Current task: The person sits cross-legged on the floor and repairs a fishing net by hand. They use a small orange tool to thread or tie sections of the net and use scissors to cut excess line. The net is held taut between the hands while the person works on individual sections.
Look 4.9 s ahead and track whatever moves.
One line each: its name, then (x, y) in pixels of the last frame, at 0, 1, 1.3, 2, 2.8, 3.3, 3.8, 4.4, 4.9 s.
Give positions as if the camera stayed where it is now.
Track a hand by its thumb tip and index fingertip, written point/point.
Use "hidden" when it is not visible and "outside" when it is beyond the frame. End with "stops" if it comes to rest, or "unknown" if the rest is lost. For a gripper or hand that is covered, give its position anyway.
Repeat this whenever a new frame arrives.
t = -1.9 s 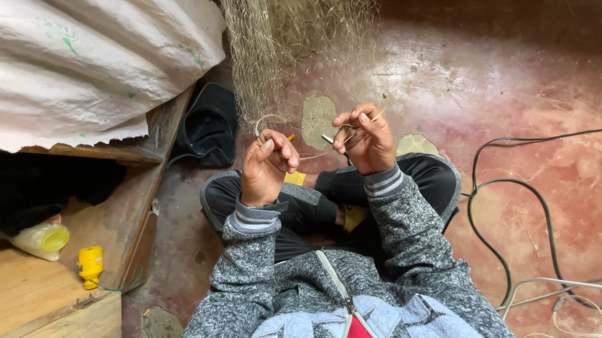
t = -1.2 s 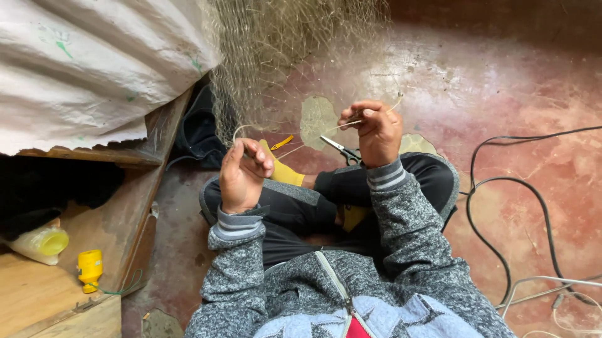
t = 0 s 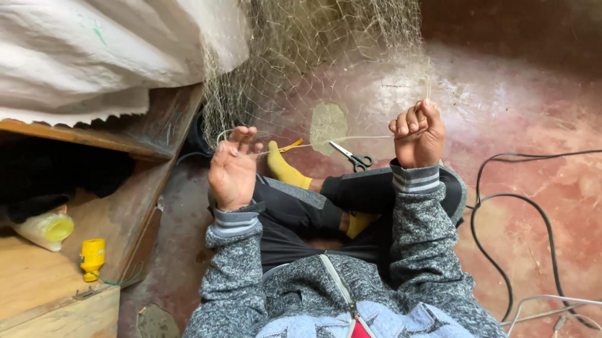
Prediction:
pale mesh fishing net: (310, 56) (297, 39) (291, 35) (270, 36) (246, 36) (231, 42) (228, 50) (214, 53) (204, 53)
black-handled scissors: (351, 157) (351, 157) (351, 157) (351, 157) (338, 156) (307, 234) (320, 228) (258, 90) (247, 94)
left hand: (222, 144)/(236, 158) (224, 113)/(237, 129) (225, 112)/(238, 131) (215, 120)/(230, 136) (199, 126)/(223, 140) (205, 125)/(225, 137) (202, 130)/(221, 141) (208, 137)/(224, 145) (205, 141)/(220, 144)
right hand: (427, 103)/(418, 108) (389, 104)/(385, 110) (379, 107)/(376, 113) (404, 114)/(386, 121) (331, 151)/(336, 146) (317, 240)/(301, 226) (327, 244)/(315, 215) (323, 93)/(299, 78) (307, 92)/(294, 79)

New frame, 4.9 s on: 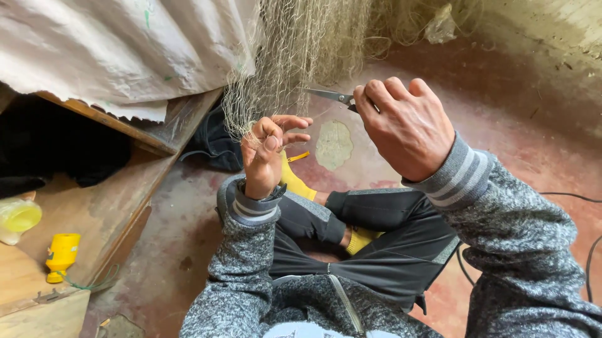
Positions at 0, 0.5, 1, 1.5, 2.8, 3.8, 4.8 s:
pale mesh fishing net: (292, 56) (292, 55) (299, 52) (299, 54) (300, 63) (318, 56) (313, 55)
black-handled scissors: (346, 100) (347, 101) (375, 115) (367, 161) (376, 175) stops
orange netting needle: (298, 157) (298, 157) (298, 157) (298, 157) (327, 142) (321, 153) (349, 169)
left hand: (275, 138)/(281, 144) (271, 138)/(278, 144) (263, 135)/(274, 145) (246, 127)/(267, 142) (280, 117)/(288, 124) (322, 138)/(322, 138) (284, 122)/(289, 125)
right hand: (376, 108)/(366, 94) (386, 113)/(374, 110) (395, 144)/(388, 110) (369, 175)/(371, 170) (324, 150)/(325, 147) (318, 157)/(319, 157) (350, 174)/(347, 170)

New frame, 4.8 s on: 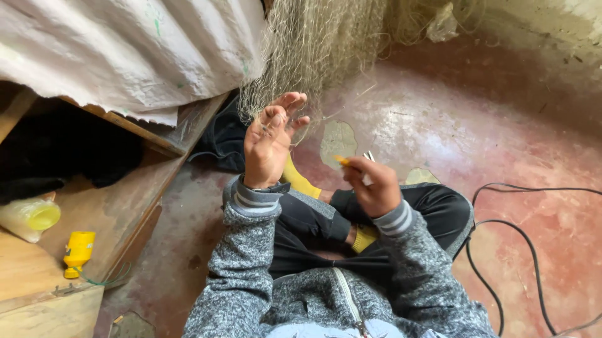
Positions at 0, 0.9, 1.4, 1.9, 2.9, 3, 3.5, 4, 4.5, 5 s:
pale mesh fishing net: (306, 52) (301, 57) (305, 57) (298, 61) (298, 64) (298, 65) (296, 61) (304, 58) (314, 51) (322, 40)
orange netting needle: (345, 162) (445, 175) (302, 110) (405, 69) (541, 34) (505, 43) (294, 146) (342, 85) (367, 78) (402, 76)
left hand: (280, 118)/(285, 120) (291, 119)/(294, 122) (317, 145)/(318, 122) (284, 131)/(287, 135) (279, 129)/(283, 137) (282, 130)/(286, 136) (289, 128)/(291, 133) (266, 120)/(272, 136) (269, 92)/(269, 89) (294, 61)/(298, 55)
right hand: (348, 169)/(344, 165) (444, 177)/(440, 174) (331, 112)/(330, 106) (417, 71)/(411, 66) (540, 40)/(524, 42) (512, 45)/(501, 52) (292, 131)/(288, 119) (321, 74)/(316, 76) (334, 69)/(335, 71) (357, 65)/(356, 71)

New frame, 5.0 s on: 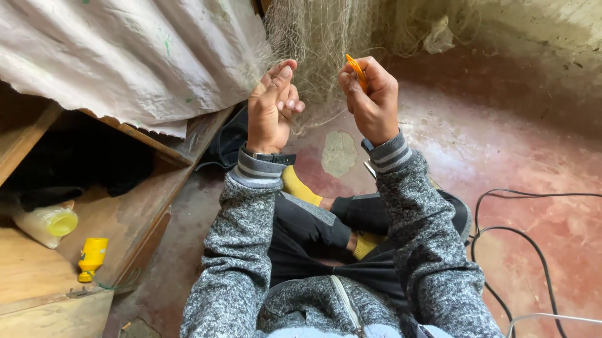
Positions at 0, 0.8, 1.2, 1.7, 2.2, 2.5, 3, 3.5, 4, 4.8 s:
orange netting needle: (357, 71) (358, 79) (358, 85) (356, 89) (359, 92) (361, 95) (364, 94) (373, 91) stops
left hand: (288, 71)/(292, 67) (265, 73)/(277, 82) (264, 85)/(281, 83) (281, 96)/(282, 88) (288, 105)/(288, 90) (289, 111)/(292, 96) (284, 88)/(278, 90) (297, 95)/(295, 89) (296, 98)/(302, 99) (291, 98)/(295, 100)
right hand: (344, 73)/(344, 79) (343, 81)/(343, 82) (341, 86)/(340, 85) (341, 89)/(341, 87) (345, 91)/(345, 90) (347, 94)/(347, 92) (351, 93)/(350, 91) (358, 91)/(358, 90) (359, 87)/(359, 86) (357, 92)/(357, 91)

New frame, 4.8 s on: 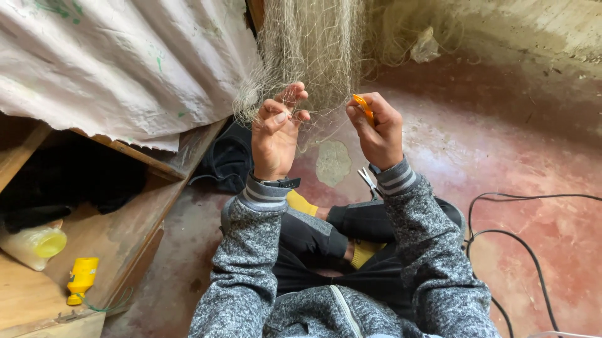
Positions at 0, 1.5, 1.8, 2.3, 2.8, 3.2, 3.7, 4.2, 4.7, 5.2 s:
pale mesh fishing net: (306, 61) (313, 51) (312, 50) (311, 53) (316, 54) (314, 54) (315, 54) (313, 53) (308, 50) (303, 64)
orange netting needle: (364, 107) (379, 111) (378, 112) (375, 116) (384, 112) (382, 111) (387, 109) (385, 110) (424, 162) hidden
left hand: (286, 115)/(290, 117) (280, 103)/(281, 102) (291, 107)/(280, 97) (282, 107)/(285, 82) (283, 80)/(285, 78) (288, 74)/(286, 71) (280, 78)/(283, 78) (305, 96)/(293, 95) (308, 99)/(293, 102) (297, 102)/(282, 99)
right hand: (350, 107)/(350, 106) (362, 113)/(362, 112) (360, 114)/(360, 113) (358, 116)/(359, 116) (361, 110)/(361, 110) (354, 109)/(354, 108) (356, 109)/(356, 108) (356, 111)/(356, 111) (390, 166)/(392, 166) (377, 175)/(381, 176)

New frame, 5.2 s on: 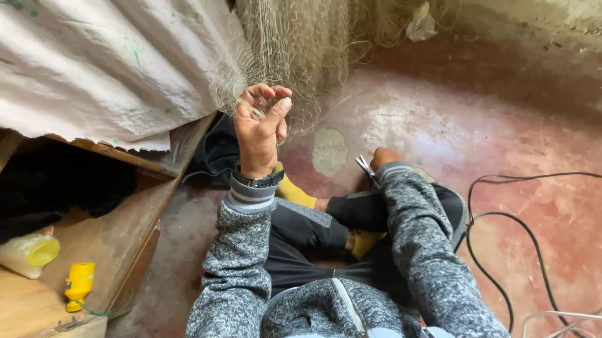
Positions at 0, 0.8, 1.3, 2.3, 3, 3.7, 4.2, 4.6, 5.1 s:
pale mesh fishing net: (292, 56) (282, 48) (284, 53) (280, 49) (293, 56) (304, 49) stops
black-handled scissors: (369, 171) (369, 171) (350, 167) (350, 171) (346, 126) (392, 138) (339, 279) (346, 271) (377, 265)
left hand: (287, 99)/(271, 96) (286, 110)/(271, 98) (270, 111)/(264, 99) (252, 109)/(246, 100) (266, 111)/(261, 100) (282, 120)/(281, 103) (284, 126)/(286, 103) (280, 126)/(282, 102) (276, 128)/(280, 103)
right hand: (374, 165)/(378, 165) (316, 177)/(320, 171) (359, 165)/(361, 166) (353, 168)/(358, 168) (299, 114)/(299, 117) (369, 107)/(350, 105) (315, 285)/(315, 289) (337, 282)/(335, 284) (357, 272)/(348, 269)

